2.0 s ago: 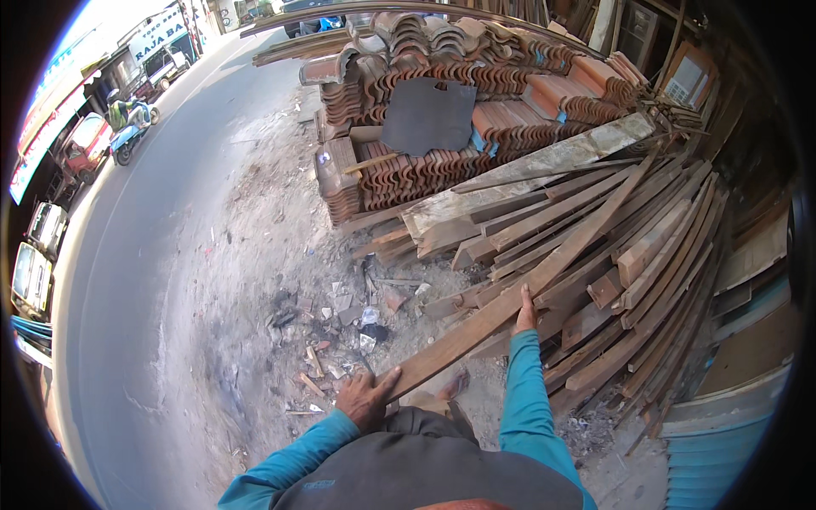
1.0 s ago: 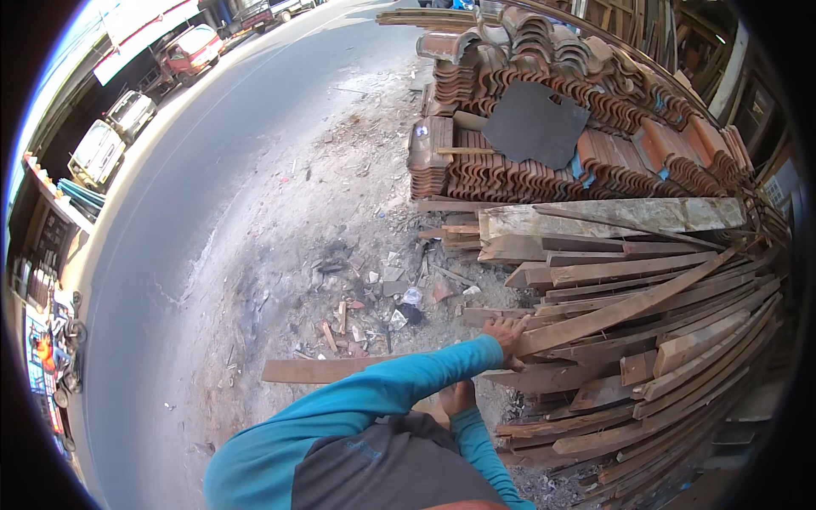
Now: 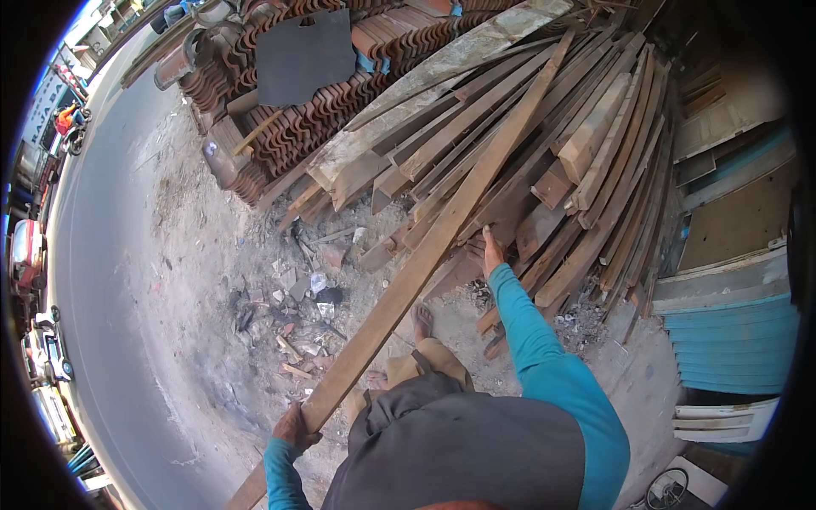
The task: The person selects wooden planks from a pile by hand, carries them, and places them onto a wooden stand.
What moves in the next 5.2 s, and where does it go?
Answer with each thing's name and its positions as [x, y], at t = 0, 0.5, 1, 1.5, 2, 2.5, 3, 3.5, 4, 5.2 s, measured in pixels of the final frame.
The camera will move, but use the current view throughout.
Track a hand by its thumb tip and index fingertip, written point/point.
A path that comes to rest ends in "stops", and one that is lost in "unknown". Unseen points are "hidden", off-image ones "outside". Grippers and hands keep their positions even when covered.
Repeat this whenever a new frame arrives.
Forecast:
long brown wooden plank: [433, 245] [393, 343] [375, 362] [319, 412] [223, 423] [140, 347] [75, 295] [81, 233] [84, 177] [90, 112]
left hand: [321, 436]/[301, 411] [309, 475]/[300, 459] [278, 503]/[266, 496] [257, 505]/[241, 497] [229, 469]/[197, 472] [162, 413]/[157, 417] [99, 358]/[104, 355] [90, 301]/[94, 299] [82, 258]/[88, 255] [93, 174]/[96, 174]
right hand: [483, 226]/[474, 234] [480, 187]/[467, 194] [439, 251]/[419, 264] [395, 297]/[372, 301] [243, 313]/[207, 289] [40, 255]/[39, 259] [23, 242]/[23, 240] [43, 188]/[42, 189] [52, 144]/[52, 144] [66, 96]/[69, 92]

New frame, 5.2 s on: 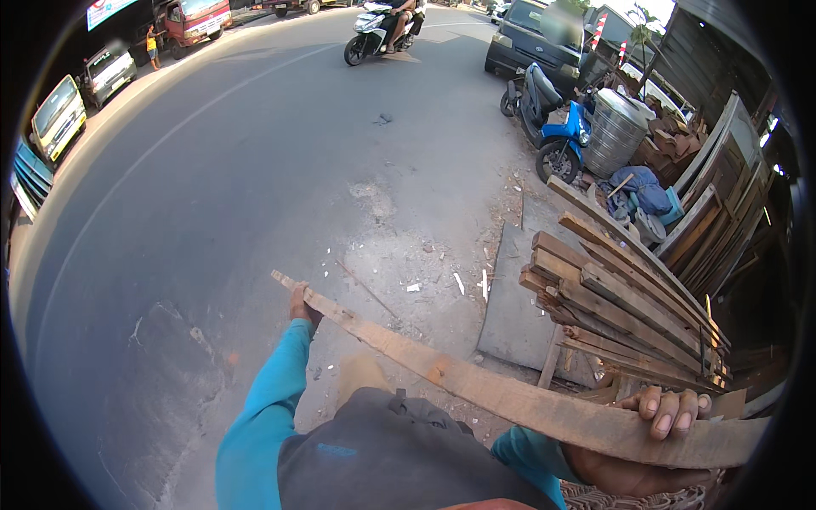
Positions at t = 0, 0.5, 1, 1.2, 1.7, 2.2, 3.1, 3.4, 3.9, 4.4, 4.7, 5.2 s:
long brown wooden plank: [513, 400] [507, 243] [529, 194] [550, 177] [584, 175] [665, 141] [604, 71] [605, 81] [628, 91] [669, 162] [678, 194] [677, 242]
left hand: [302, 287]/[306, 283] [354, 219]/[349, 214] [420, 173]/[420, 178] [454, 163]/[457, 169] [502, 189]/[505, 181] [517, 193]/[526, 196] [581, 168]/[584, 179] [616, 95]/[620, 112] [620, 85]/[629, 92] [647, 116]/[656, 124] [660, 138]/[666, 147] [678, 188]/[678, 201]
right hand: [691, 476]/[698, 410] [623, 141]/[613, 134] [606, 103]/[602, 107] [612, 87]/[615, 94] [606, 64]/[618, 76] [593, 55]/[602, 65] [608, 57]/[617, 71] [611, 58]/[619, 72] [558, 161]/[553, 168] [564, 180]/[561, 188] [567, 192]/[565, 201] [567, 198]/[565, 202]

